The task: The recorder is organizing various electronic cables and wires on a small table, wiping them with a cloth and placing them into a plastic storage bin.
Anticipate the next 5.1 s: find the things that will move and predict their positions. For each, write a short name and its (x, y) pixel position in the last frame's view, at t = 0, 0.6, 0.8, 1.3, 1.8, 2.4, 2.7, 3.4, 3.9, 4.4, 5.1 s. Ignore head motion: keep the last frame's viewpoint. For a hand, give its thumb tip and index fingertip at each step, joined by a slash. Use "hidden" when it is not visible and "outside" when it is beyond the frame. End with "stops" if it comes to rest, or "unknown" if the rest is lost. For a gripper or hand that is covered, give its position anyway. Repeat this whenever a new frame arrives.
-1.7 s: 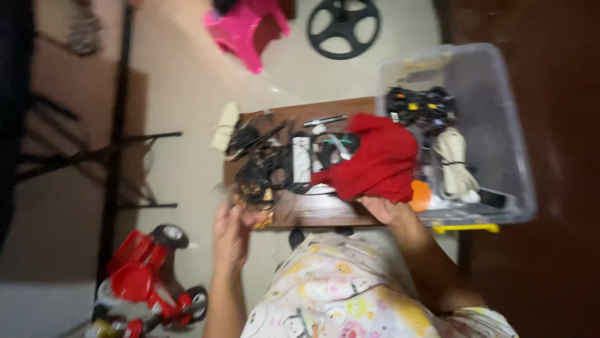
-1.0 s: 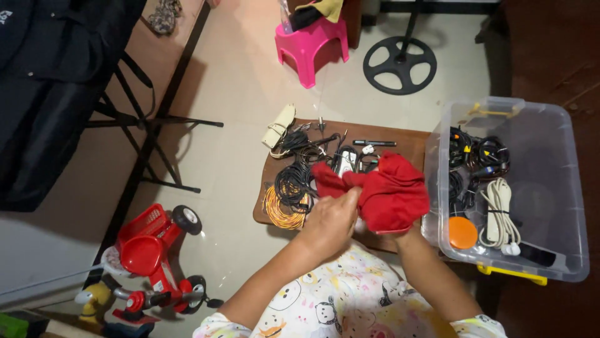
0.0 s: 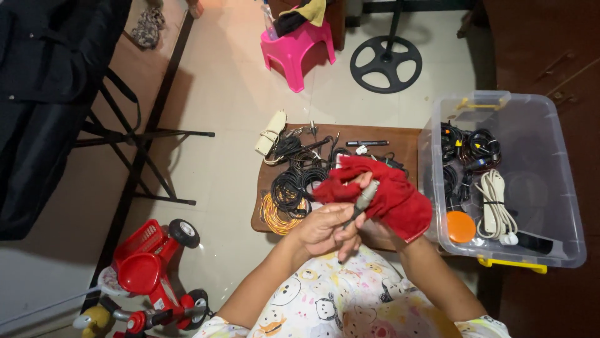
red cloth: (389, 197) (376, 196) (381, 201) (375, 206) (381, 231) (364, 226) (389, 209) (375, 207) (412, 209) (433, 210) (371, 211)
grey audio cable with metal plug: (363, 201) (353, 187) (356, 179) (348, 176) (298, 162) (293, 166) (231, 173) (341, 192) (314, 169) (243, 173) (342, 201)
left hand: (350, 207)/(359, 224) (356, 201)/(355, 211) (354, 201)/(344, 210) (351, 176)/(356, 167) (254, 128)/(269, 126) (233, 128)/(245, 129) (46, 146)/(78, 140) (355, 203)/(343, 200) (249, 159)/(248, 156) (98, 170)/(96, 162) (352, 210)/(346, 203)
right hand: (370, 180)/(366, 184) (358, 190)/(353, 175) (352, 202)/(351, 185) (354, 193)/(352, 186) (361, 228)/(354, 211) (361, 217)/(351, 199) (388, 222)/(374, 206) (368, 214)/(358, 205) (393, 205)/(383, 200) (413, 219)/(393, 206) (373, 217)/(360, 206)

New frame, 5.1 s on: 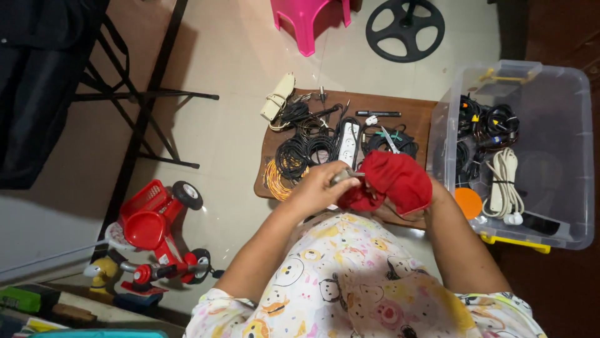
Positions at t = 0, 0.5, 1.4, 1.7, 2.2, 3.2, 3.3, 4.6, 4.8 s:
red cloth: (394, 181) (399, 186) (380, 181) (384, 193) (384, 187) (357, 203) stops
grey audio cable with metal plug: (347, 175) (326, 163) (309, 156) (238, 154) (253, 159) (331, 169) (337, 167) (342, 169) (355, 156)
left hand: (357, 184)/(351, 177) (323, 161)/(312, 165) (296, 155)/(287, 152) (240, 144)/(233, 147) (246, 159)/(240, 160) (341, 171)/(335, 165) (345, 170)/(339, 162) (344, 183)/(351, 173) (349, 173)/(357, 171)
right hand: (378, 193)/(364, 181) (378, 189)/(371, 179) (355, 186)/(347, 174) (365, 193)/(353, 182) (383, 176)/(388, 189) (354, 168)/(347, 156) (349, 179)/(343, 171) (357, 165)/(354, 157) (381, 137)/(380, 132)

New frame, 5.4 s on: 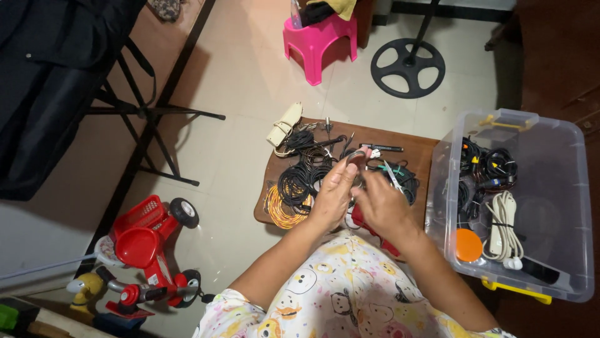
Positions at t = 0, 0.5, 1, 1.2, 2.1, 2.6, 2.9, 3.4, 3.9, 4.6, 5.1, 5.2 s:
grey audio cable with metal plug: (354, 164) (356, 171) (307, 166) (343, 157) (363, 174) (340, 170) (328, 173) (242, 175) (312, 183) (327, 189) (332, 179) (330, 176)
left hand: (352, 166)/(365, 152) (355, 175)/(371, 172) (301, 135)/(299, 133) (334, 157)/(336, 155) (359, 184)/(363, 184) (340, 180)/(349, 170) (337, 185)/(343, 173) (241, 165)/(248, 165) (315, 188)/(317, 183) (343, 203)/(331, 179) (342, 190)/(341, 179) (341, 188)/(342, 176)
right hand: (359, 186)/(364, 173) (359, 194)/(352, 183) (347, 219)/(348, 210) (358, 194)/(358, 189) (383, 163)/(364, 159) (351, 172)/(345, 148) (337, 174)/(328, 152) (313, 247)/(299, 218) (325, 198)/(329, 189) (330, 172)/(326, 171) (345, 161)/(331, 161) (345, 164)/(329, 160)

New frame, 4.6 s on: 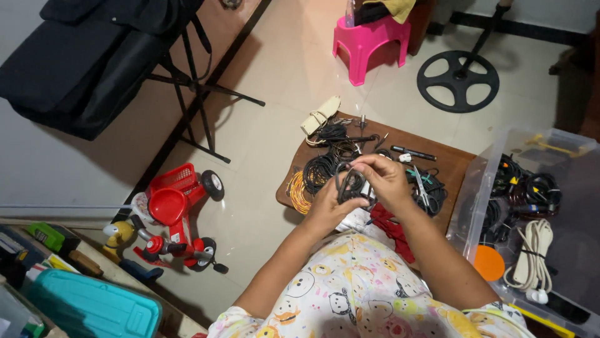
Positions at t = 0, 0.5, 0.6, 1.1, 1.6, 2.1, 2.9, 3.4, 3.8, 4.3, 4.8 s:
grey audio cable with metal plug: (351, 183) (357, 174) (356, 171) (325, 151) (345, 158) (367, 190) (333, 165) (320, 170) (337, 160) (361, 186) (349, 170)
left hand: (364, 199)/(356, 175) (365, 188)/(367, 176) (365, 185)/(368, 174) (329, 134)/(333, 147) (352, 157)/(343, 157) (371, 205)/(365, 204) (344, 167)/(347, 170) (316, 155)/(329, 157) (340, 157)/(328, 162) (374, 207)/(365, 195) (361, 185)/(363, 173)
right hand: (357, 168)/(353, 167) (374, 158)/(359, 156) (373, 161)/(358, 155) (353, 186)/(350, 172) (351, 198)/(360, 191) (375, 174)/(378, 168) (354, 176)/(352, 163) (340, 202)/(338, 171) (350, 210)/(350, 197) (374, 178)/(377, 169) (366, 168)/(366, 166)

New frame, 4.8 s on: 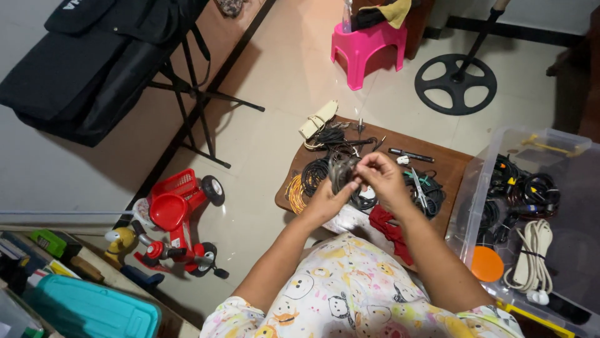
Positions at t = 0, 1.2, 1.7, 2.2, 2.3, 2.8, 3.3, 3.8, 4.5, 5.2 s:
grey audio cable with metal plug: (342, 171) (311, 165) (288, 158) (353, 193) (355, 196) (337, 183) (344, 178) (348, 201) (339, 177) (362, 214)
left hand: (355, 186)/(356, 173) (318, 156)/(321, 160) (301, 150)/(306, 157) (355, 196)/(355, 201) (362, 210)/(359, 205) (354, 198)/(350, 195) (352, 199)/(347, 187) (360, 218)/(363, 213) (354, 184)/(358, 188) (367, 242)/(372, 227)
right hand: (359, 168)/(360, 166) (340, 194)/(339, 186) (341, 218)/(334, 198) (358, 188)/(365, 179) (360, 187)/(365, 179) (357, 186)/(346, 172) (337, 192)/(349, 163) (379, 167)/(370, 161) (354, 208)/(356, 194) (352, 209)/(356, 201)

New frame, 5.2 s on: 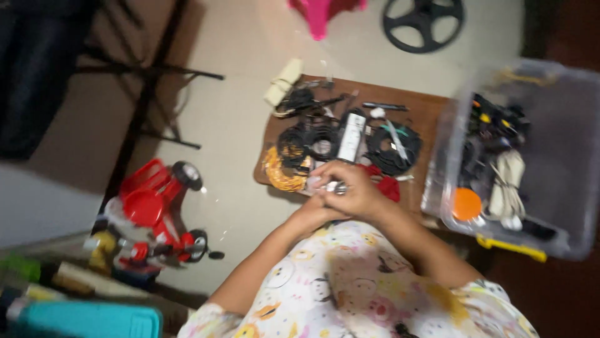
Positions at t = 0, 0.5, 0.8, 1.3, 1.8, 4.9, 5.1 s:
grey audio cable with metal plug: (336, 188) (329, 193) (334, 201) (336, 225) (332, 229) (458, 156) (496, 125)
left hand: (346, 213)/(349, 197) (338, 217)/(341, 208) (340, 219)/(342, 210) (333, 241)/(344, 226) (333, 258)/(369, 215) (463, 173)/(463, 167) (509, 148)/(510, 127)
right hand: (323, 187)/(325, 178) (328, 203)/(344, 190) (344, 209)/(341, 193) (338, 238)/(335, 213) (333, 241)/(328, 230) outside outside

